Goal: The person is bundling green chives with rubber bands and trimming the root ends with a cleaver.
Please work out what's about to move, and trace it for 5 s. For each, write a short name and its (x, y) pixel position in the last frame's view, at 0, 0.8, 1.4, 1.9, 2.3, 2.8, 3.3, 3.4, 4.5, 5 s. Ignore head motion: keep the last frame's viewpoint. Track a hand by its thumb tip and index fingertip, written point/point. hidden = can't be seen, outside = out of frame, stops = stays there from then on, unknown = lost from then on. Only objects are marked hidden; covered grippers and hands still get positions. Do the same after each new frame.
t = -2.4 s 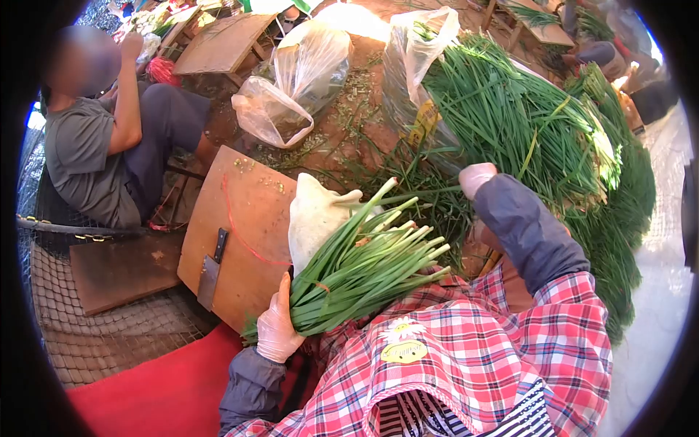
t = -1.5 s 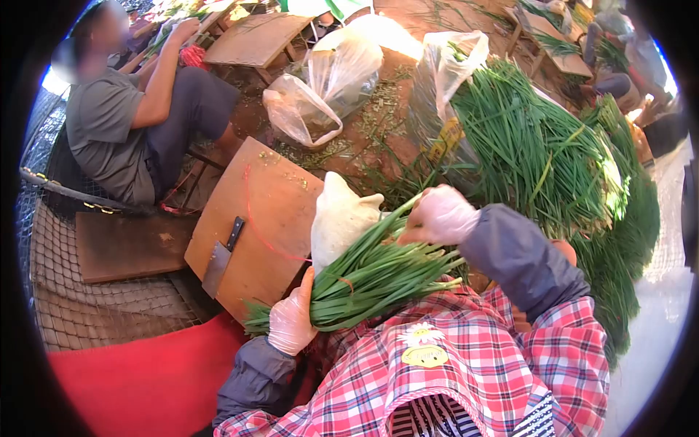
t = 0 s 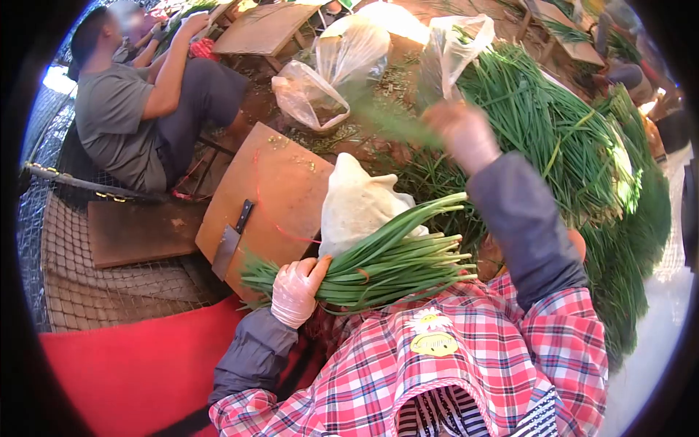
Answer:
cleaned bunch of green chives: (366, 270) (365, 263) (375, 260) (368, 259) (370, 258) (369, 262) (381, 255) (382, 255) (360, 238) (360, 234)
left hand: (315, 281)/(328, 256) (324, 286)/(321, 265) (330, 290)/(325, 256) (334, 289)/(327, 248) (330, 295)/(323, 257) (337, 296)/(323, 254) (339, 299)/(326, 265) (339, 299)/(327, 265) (330, 309)/(340, 301) (332, 305)/(347, 298)
right hand: (434, 119)/(432, 118) (449, 203)/(457, 195) (464, 198)/(456, 198) (406, 240)/(409, 223) (435, 239)/(435, 227) (436, 221)/(427, 238) (495, 180)/(498, 158) (486, 182)/(487, 157) (432, 199)/(423, 195) (429, 198)/(420, 190)

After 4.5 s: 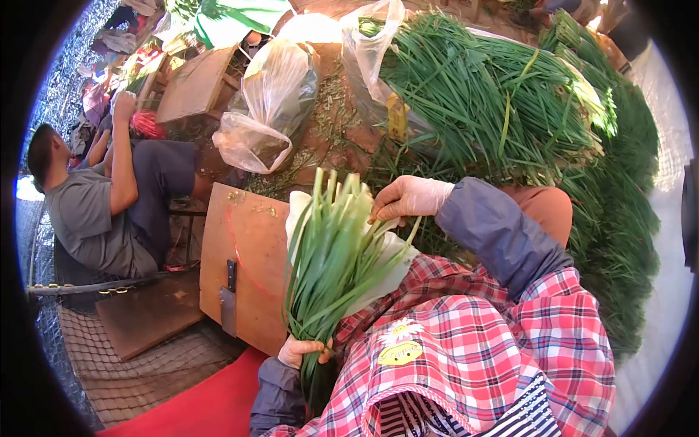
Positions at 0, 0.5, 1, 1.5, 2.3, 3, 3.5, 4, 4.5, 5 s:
cleaned bunch of green chives: (328, 273) (326, 270) (316, 267) (313, 271) (327, 260) (396, 132) (402, 250) (425, 248) (417, 256) (416, 253)
single chive stalk: hidden (348, 243) (443, 69) hidden hidden hidden hidden hidden hidden hidden
left hand: (320, 346)/(329, 335) (320, 343)/(334, 331) (315, 341)/(330, 343) (316, 339)/(340, 309) (330, 343)/(341, 334) (413, 260)/(395, 205) (312, 214)/(331, 178) (333, 219)/(340, 181) (341, 210)/(350, 167) (348, 206)/(356, 158)
right hand: (379, 218)/(373, 213) (375, 219)/(365, 212) (500, 74)/(495, 62) (358, 258)/(363, 246) (380, 266)/(348, 214) (419, 130)/(372, 127) (407, 240)/(388, 249) (406, 198)/(393, 194) (394, 199)/(396, 181) (391, 222)/(400, 199)

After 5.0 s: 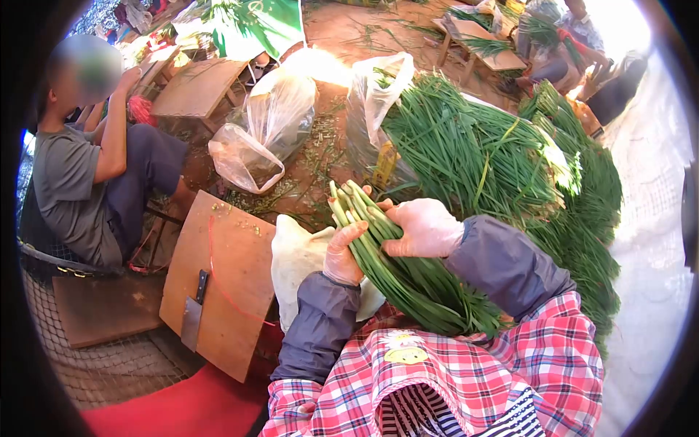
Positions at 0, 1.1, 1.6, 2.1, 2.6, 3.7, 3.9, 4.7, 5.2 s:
cleaned bunch of green chives: (410, 273) (420, 270) (421, 276) (337, 242) (336, 183) (340, 202) (326, 189) (327, 168) (307, 169)
left hand: (361, 225)/(366, 188) (370, 232)/(389, 193) (367, 237)/(375, 195) (228, 196)/(230, 185) (202, 177)/(196, 159) (374, 303)/(378, 295) (382, 317)/(393, 309) (353, 270)/(339, 246) (351, 262)/(301, 230)
right hand: (390, 246)/(396, 229) (325, 199)/(330, 189) (379, 222)/(357, 210) (407, 262)/(394, 229) (358, 254)/(347, 232) (400, 197)/(315, 199) (374, 202)/(304, 213) (323, 235)/(320, 203) (316, 226)/(304, 214)

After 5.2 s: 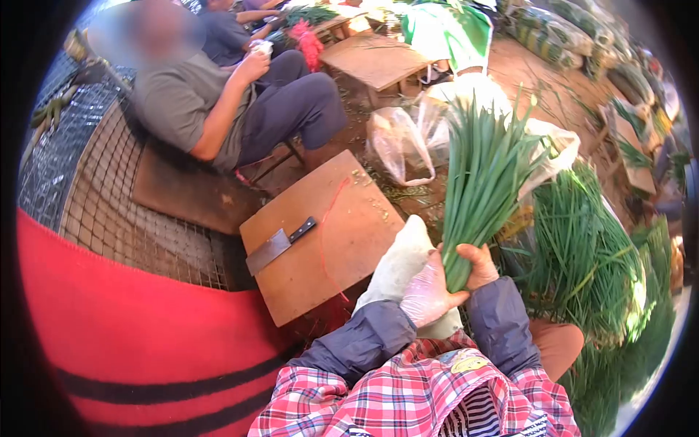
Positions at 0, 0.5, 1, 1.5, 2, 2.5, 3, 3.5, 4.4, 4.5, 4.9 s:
cleaned bunch of green chives: (475, 197) (447, 180) (449, 166) (399, 134) (307, 230) (309, 221) (339, 223) stops
black-handled cleaver: (280, 245) (272, 240) (286, 208) (294, 201) stops
untidy bunch of uncleaned chives: hidden hidden hidden hidden hidden hidden (570, 207) (563, 200) (580, 209) (567, 203) (510, 235)
left hand: (464, 292)/(441, 243) (303, 246)/(294, 227) (306, 201)/(299, 190) (340, 233)/(335, 231) (360, 240)/(353, 239) (338, 226)/(333, 210) (352, 231)/(343, 202) (546, 204)/(552, 188) (565, 209)/(558, 196) (566, 215)/(564, 198) (504, 212)/(520, 215)
right hand: (460, 248)/(451, 231) (469, 213)/(443, 204) (468, 216)/(435, 190) (425, 190)/(399, 188) (355, 226)/(325, 203) (361, 232)/(341, 188) (574, 253)/(593, 231) (564, 192)/(599, 180) (578, 208)/(604, 193) (562, 224)/(586, 199) (575, 248)/(578, 242)

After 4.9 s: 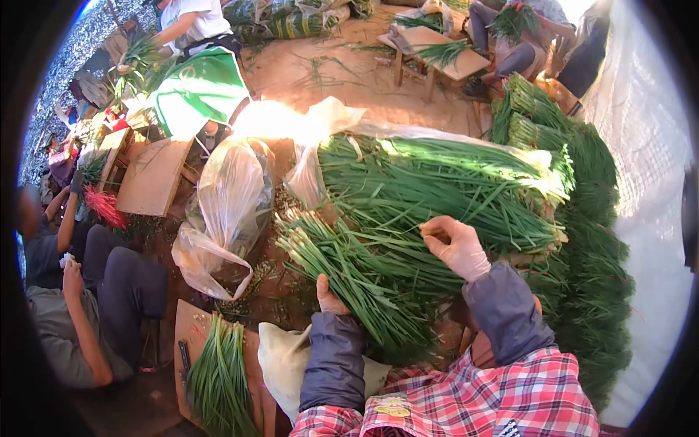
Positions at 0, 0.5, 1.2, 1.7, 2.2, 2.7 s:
untidy bunch of uncleaned chives: (347, 279) (352, 280) (279, 323) (230, 343) (249, 342) (402, 362)
handful of long chives: (459, 235) (447, 261) (462, 279) (452, 191) (439, 240) (439, 240)
left hand: (317, 275)/(341, 253) (314, 275)/(334, 248) (230, 321)/(243, 275) (181, 339)/(187, 292) (189, 368)/(195, 322) (375, 346)/(396, 338)
right hand: (425, 243)/(424, 232) (459, 265)/(425, 267) (506, 256)/(496, 247) (508, 174)/(496, 183) (465, 279)/(447, 253) (391, 380)/(394, 344)

